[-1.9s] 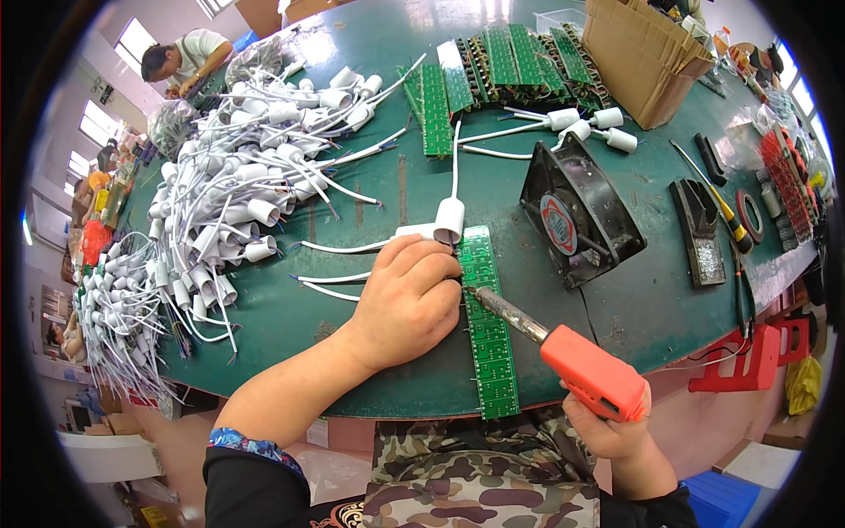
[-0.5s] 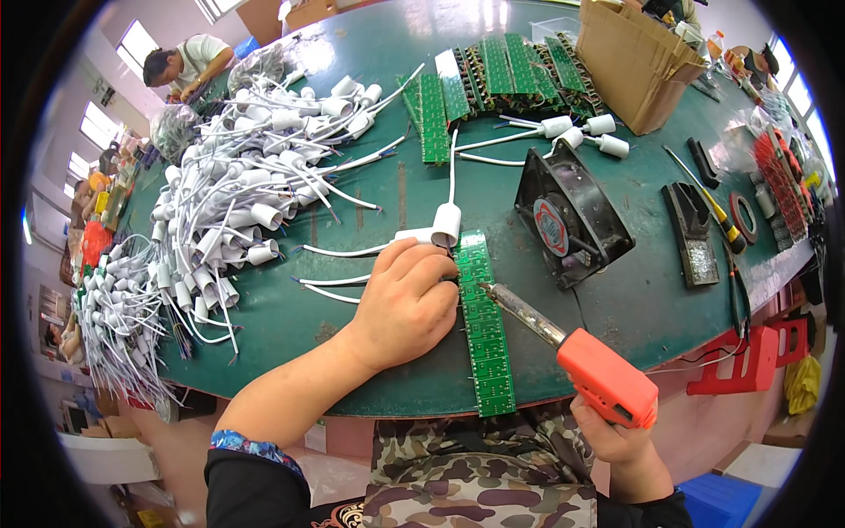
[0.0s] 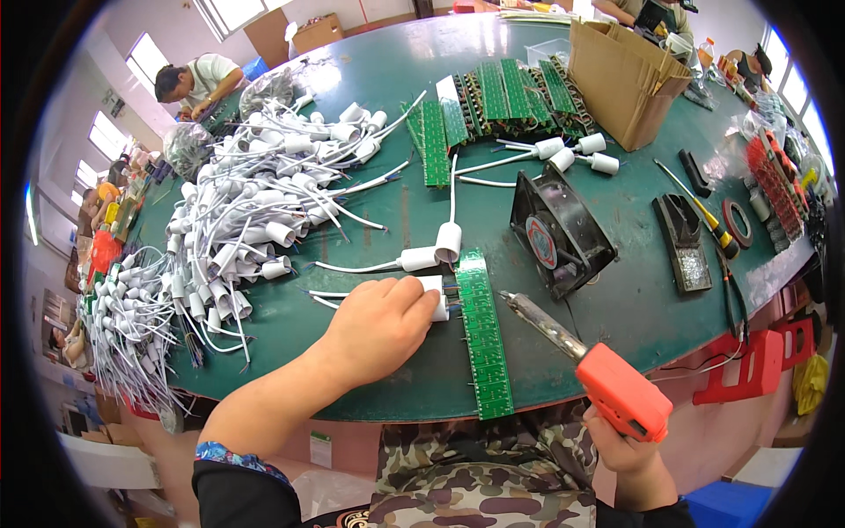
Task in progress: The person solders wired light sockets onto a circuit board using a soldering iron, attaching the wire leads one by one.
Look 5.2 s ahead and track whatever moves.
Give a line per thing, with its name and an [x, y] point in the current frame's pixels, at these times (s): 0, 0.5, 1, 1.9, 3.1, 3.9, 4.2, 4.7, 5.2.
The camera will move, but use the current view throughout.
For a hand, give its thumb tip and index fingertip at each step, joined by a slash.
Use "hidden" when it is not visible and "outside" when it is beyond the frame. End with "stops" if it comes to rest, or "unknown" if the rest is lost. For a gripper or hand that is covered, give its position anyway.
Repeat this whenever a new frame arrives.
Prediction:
orange soldering iron: [610, 381] [668, 359] [662, 356] [644, 382] [583, 392] [572, 387] [573, 387] [592, 387] [593, 388]
white wired light socket: [425, 301] [463, 278] stops
white wired light socket: [275, 268] [275, 268] [274, 269] [370, 309] [423, 322] stops
left hand: [420, 325]/[431, 301] [457, 310]/[470, 292] [284, 286]/[278, 271] [391, 311]/[399, 298] [444, 330]/[451, 321] stops
right hand: [586, 424]/[598, 387] [641, 402]/[655, 361] [631, 395]/[636, 357] [618, 424]/[633, 386] [559, 432]/[577, 392] [549, 427]/[571, 384] [552, 426]/[572, 383] [569, 430]/[581, 396] [571, 429]/[582, 397]

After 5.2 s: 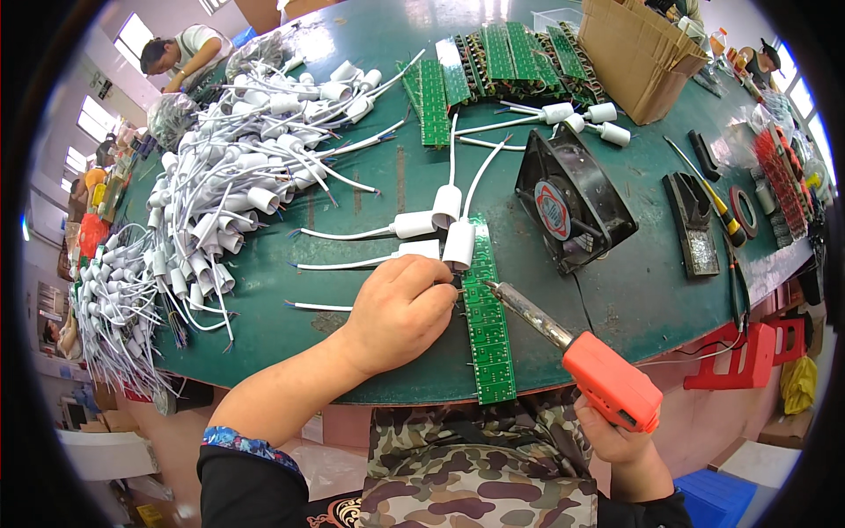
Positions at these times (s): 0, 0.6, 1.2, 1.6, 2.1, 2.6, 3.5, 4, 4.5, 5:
orange soldering iron: [599, 371] [597, 370] [583, 373] [580, 371] [578, 371] [597, 370] [636, 357] [652, 346] [657, 350] [646, 360]
white wired light socket: hidden hidden hidden hidden hidden hidden hidden hidden [214, 285] [309, 312]
left hand: [443, 304]/[449, 294] [444, 307]/[446, 301] [445, 303]/[449, 298] [445, 304]/[449, 300] [444, 308]/[451, 301] [443, 308]/[450, 301] [429, 301]/[446, 273] [259, 290]/[257, 278] [241, 311]/[226, 291] [310, 355]/[303, 304]
right hand: [574, 414]/[588, 380] [569, 417]/[589, 378] [558, 418]/[578, 377] [554, 413]/[577, 372] [554, 414]/[580, 368] [572, 413]/[588, 377] [614, 400]/[624, 369] [624, 385]/[635, 345] [634, 389]/[649, 349] [624, 402]/[639, 362]

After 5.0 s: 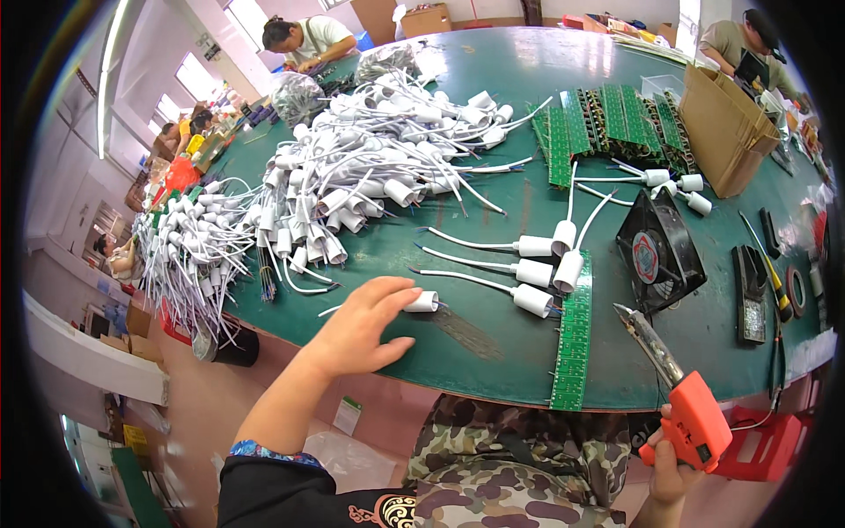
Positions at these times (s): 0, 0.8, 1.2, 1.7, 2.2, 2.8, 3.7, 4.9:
orange soldering iron: [691, 408] [672, 424] [669, 423] [647, 418] [633, 414] [637, 416] [650, 415] [633, 417]
white wired light socket: [419, 301] [490, 322] [510, 325] [524, 320] stops
left hand: [404, 339]/[418, 291] [505, 329]/[511, 319] [527, 330]/[531, 323] [533, 334]/[548, 327] [533, 335]/[548, 327] [532, 335]/[548, 328] [531, 339]/[541, 331] [537, 334]/[547, 328]
right hand: [663, 443]/[684, 409] [637, 457]/[649, 439] [631, 455]/[640, 444] [616, 452]/[633, 430] [604, 448]/[635, 411] [608, 450]/[630, 418] [616, 451]/[643, 418] [604, 451]/[637, 414]

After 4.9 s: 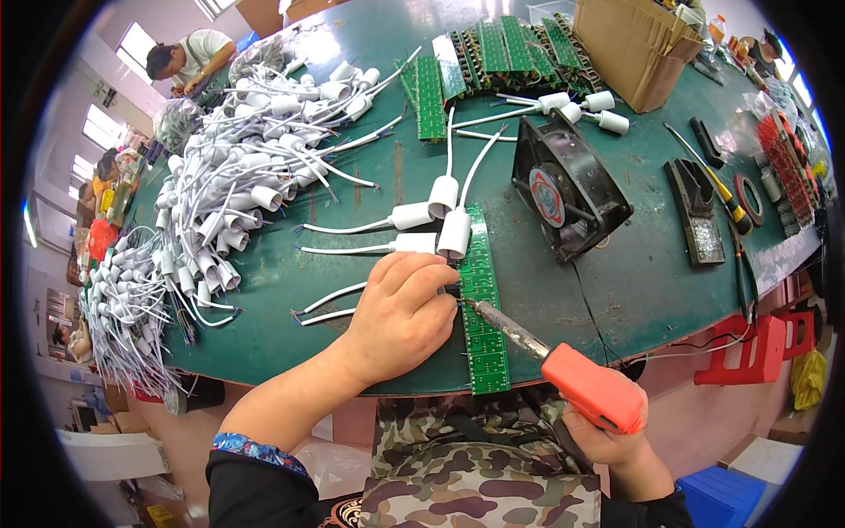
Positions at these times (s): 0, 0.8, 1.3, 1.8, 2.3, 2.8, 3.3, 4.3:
orange soldering iron: [581, 379] [578, 381] [607, 377] [616, 376] [657, 368] [678, 347] [680, 354] [664, 361]
white wired light socket: [420, 300] [421, 301] [421, 302] [424, 302] [445, 296] [475, 277] [448, 269] [448, 269]
left hand: [442, 311]/[448, 304] [443, 313]/[449, 305] [443, 314]/[448, 305] [428, 320]/[438, 297] [411, 306]/[434, 277] [490, 305]/[498, 267] [344, 297]/[335, 285] [356, 325]/[361, 298]
right hand: [558, 419]/[583, 376] [557, 417]/[580, 375] [577, 420]/[588, 395] [587, 419]/[602, 391] [626, 410]/[638, 374] [655, 386]/[670, 348] [653, 386]/[667, 347] [639, 403]/[655, 361]

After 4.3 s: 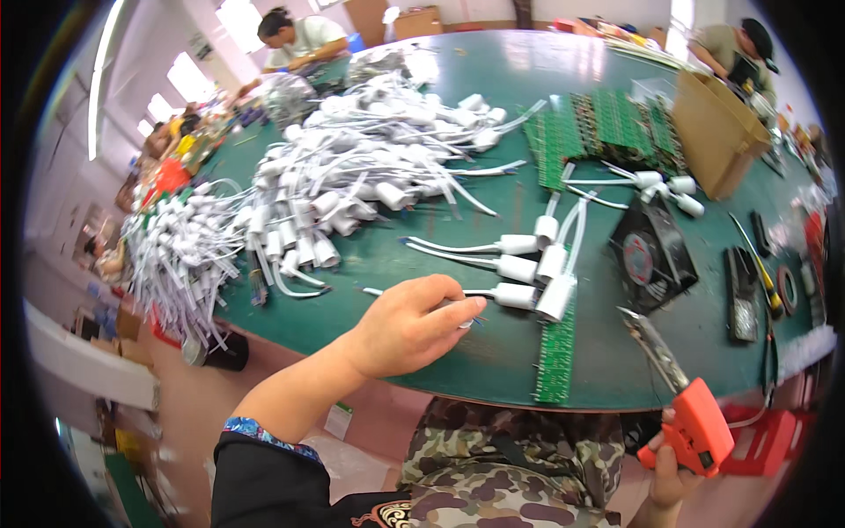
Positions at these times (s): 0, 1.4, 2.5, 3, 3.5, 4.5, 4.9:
orange soldering iron: [693, 413] [619, 423] [627, 422] [620, 418] [631, 425] [632, 427] [620, 425]
white wired light socket: [452, 314] [507, 329] stops
left hand: [454, 329]/[473, 305] [515, 343]/[525, 335] stops
right hand: [665, 448]/[685, 413] [592, 454]/[621, 417] [597, 455]/[619, 422] [591, 453]/[618, 417] [597, 458]/[616, 429] [599, 461]/[629, 422] [591, 458]/[620, 419]

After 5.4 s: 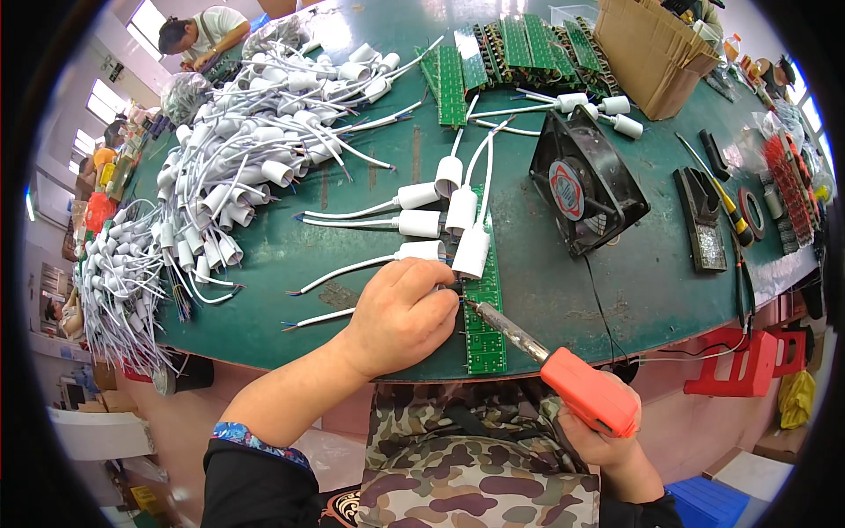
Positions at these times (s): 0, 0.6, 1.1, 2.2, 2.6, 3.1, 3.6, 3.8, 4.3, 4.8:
orange soldering iron: [578, 383] [606, 382] [616, 383] [651, 360] [647, 370] [632, 391] [622, 391] [615, 393] [586, 397] [577, 394]
white wired light socket: hidden hidden hidden [233, 249] [311, 291] [402, 332] [408, 330] [421, 321] [426, 314] [428, 314]
left hand: [445, 307]/[450, 300] [448, 309]/[450, 302] [424, 315]/[433, 289] [237, 256]/[244, 237] [323, 301]/[304, 286] [427, 333]/[432, 320] [433, 333]/[435, 323] [440, 328]/[451, 325] [445, 328]/[453, 320] [449, 329]/[453, 320]
right hand: [556, 418]/[580, 377] [573, 421]/[583, 397] [579, 426]/[586, 408] [623, 401]/[637, 363] [623, 410]/[636, 373] [595, 429]/[599, 420] [589, 428]/[594, 417] [582, 430]/[589, 415] [558, 434]/[585, 392] [552, 430]/[578, 389]

